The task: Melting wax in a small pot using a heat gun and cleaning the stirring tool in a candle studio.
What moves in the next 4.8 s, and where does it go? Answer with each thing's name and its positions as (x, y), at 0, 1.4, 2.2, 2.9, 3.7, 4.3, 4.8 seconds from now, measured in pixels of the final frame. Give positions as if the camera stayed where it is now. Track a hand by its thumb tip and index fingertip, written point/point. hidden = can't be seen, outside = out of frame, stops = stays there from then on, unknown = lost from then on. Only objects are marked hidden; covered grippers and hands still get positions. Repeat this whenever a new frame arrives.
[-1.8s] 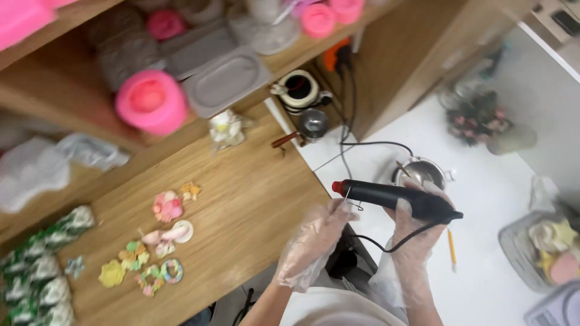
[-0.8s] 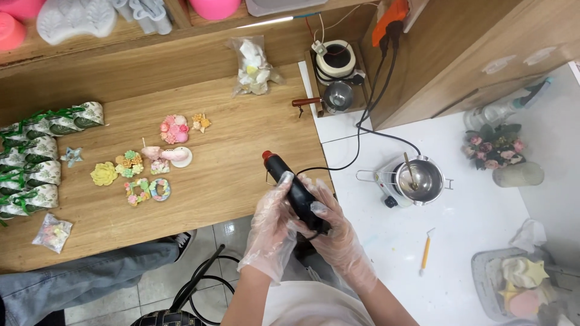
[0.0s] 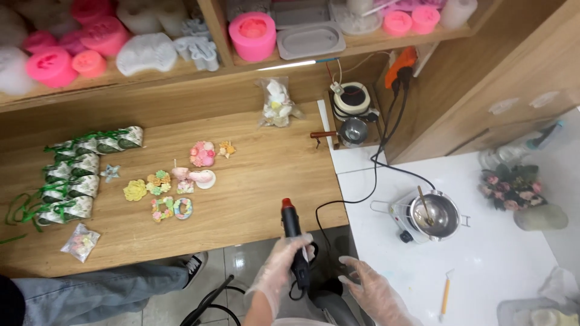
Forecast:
black heat gun with red nozzle: (295, 243) (284, 179) (267, 165) (268, 166) hidden hidden (371, 156)
crumpled white tissue: (560, 284) (560, 284) (560, 284) (560, 284) (560, 284) (560, 284) (518, 282)
left hand: (308, 237)/(307, 236) (292, 181)/(277, 179) (276, 159)/(265, 160) (279, 166)/(269, 159) (507, 272)/(504, 261) (442, 214)/(471, 203) (329, 223)/(329, 218)

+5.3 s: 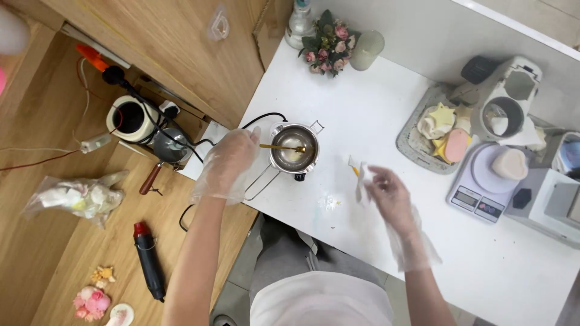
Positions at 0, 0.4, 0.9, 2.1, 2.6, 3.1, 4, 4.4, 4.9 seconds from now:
gold stirring spoon: (282, 148) (288, 139) (275, 140) (285, 135) (298, 143) (292, 134) (283, 153) (288, 154) (280, 154)
crumpled white tissue: (364, 182) (303, 198) (273, 159) (276, 155) (296, 138) (283, 156) (286, 178) (291, 181) (290, 199)
left hand: (258, 130)/(249, 147) (266, 138)/(263, 145) (265, 158)/(266, 169) (279, 173)/(279, 179) (290, 178)/(288, 183) (283, 170)/(285, 177) (287, 157)/(290, 165) (294, 156)/(296, 167) (288, 148)/(291, 161)
right hand: (367, 182)/(370, 169) (313, 197)/(316, 186) (278, 163)/(276, 160) (287, 154)/(284, 151) (303, 133)/(298, 132) (291, 159)/(288, 158) (289, 175)/(290, 174) (294, 178)/(294, 177) (293, 197)/(291, 197)

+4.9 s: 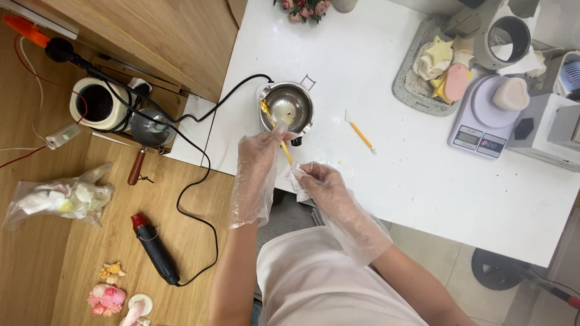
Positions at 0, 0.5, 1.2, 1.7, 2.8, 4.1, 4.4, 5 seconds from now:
gold stirring spoon: (277, 134) (292, 123) (295, 121) (233, 131) (126, 141) (145, 136) stops
crumpled white tissue: (297, 180) (310, 167) (302, 134) (352, 133) (329, 156) (267, 95) (292, 93) (305, 124)
steel melting pot with wire handle: (287, 109) (287, 109) (287, 109) (287, 109) (287, 109) (289, 121) (295, 120) (295, 113)
left hand: (285, 127)/(290, 140) (294, 135)/(310, 141) (298, 147)/(305, 150) (231, 153)/(247, 169) (119, 148)/(119, 167) (260, 148)/(264, 175) (267, 153)/(271, 174) (272, 151)/(277, 169)
right hand: (299, 177)/(296, 176) (310, 165)/(302, 165) (312, 133)/(309, 126) (353, 130)/(351, 122) (330, 153)/(333, 145) (297, 104)/(262, 98) (321, 100)/(288, 95) (317, 144)/(302, 126)

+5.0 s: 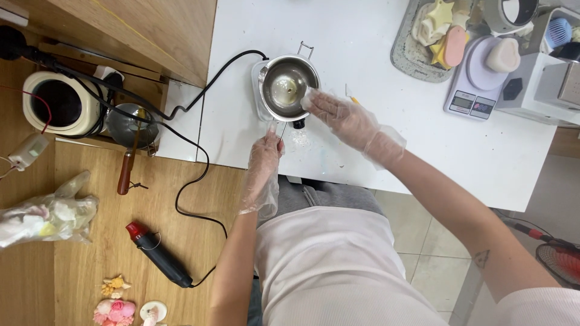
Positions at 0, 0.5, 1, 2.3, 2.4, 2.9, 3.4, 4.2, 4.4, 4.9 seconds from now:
crumpled white tissue: (309, 99) (294, 120) (313, 124) (303, 112) (296, 112) (282, 115) (270, 113) (247, 84) (250, 63) (249, 74)
right hand: (323, 118)/(307, 101) (306, 134)/(296, 123) (325, 132)/(317, 108) (308, 124)/(302, 113) (303, 124)/(295, 111) (288, 124)/(277, 112) (274, 121)/(271, 115) (247, 78)/(256, 88) (255, 65)/(260, 67) (250, 81)/(249, 77)

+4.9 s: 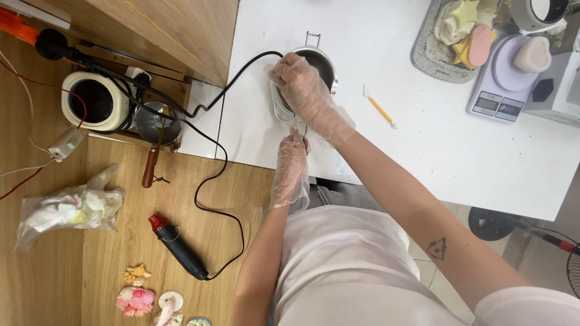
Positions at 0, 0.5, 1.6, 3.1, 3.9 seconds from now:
crumpled white tissue: (275, 72) (275, 66) (403, 105) (465, 123) (446, 96)
steel melting pot with wire handle: (306, 77) (302, 83) (314, 90) (426, 144) (399, 132)
left hand: (296, 128)/(304, 150) (294, 128)/(304, 149) (292, 131)/(297, 155) (393, 166)/(366, 205) (361, 176)/(349, 214)
right hand: (275, 79)/(274, 75) (276, 65)/(280, 66) (407, 103)/(407, 96) (455, 121)/(460, 125) (444, 88)/(438, 87)

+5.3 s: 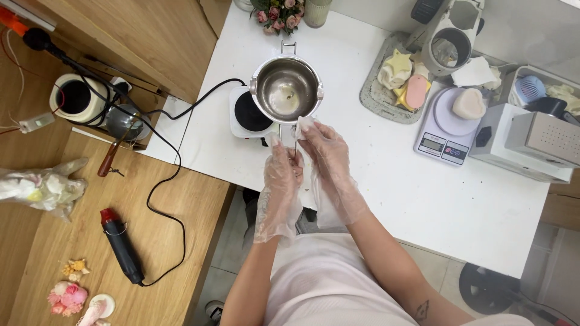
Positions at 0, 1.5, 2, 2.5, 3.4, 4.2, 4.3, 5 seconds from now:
crumpled white tissue: (304, 128) (282, 139) (282, 132) (285, 136) (281, 153) (267, 156) (268, 164) (275, 160)
steel melting pot with wire handle: (286, 89) (270, 96) (265, 103) (272, 108) (264, 118) (265, 119) (263, 118) (267, 110)
left hand: (273, 140)/(296, 164) (265, 143)/(287, 166) (262, 148)/(284, 166) (264, 153)/(282, 169) (267, 163)/(285, 170) (275, 174)/(281, 179) (271, 173)/(278, 178) (270, 163)/(276, 169)
right hand: (310, 129)/(308, 125) (282, 139)/(287, 149) (281, 137)/(279, 137) (284, 141)/(284, 143) (283, 146)/(278, 150) (266, 153)/(265, 158) (265, 161)/(266, 167) (269, 160)/(268, 163)

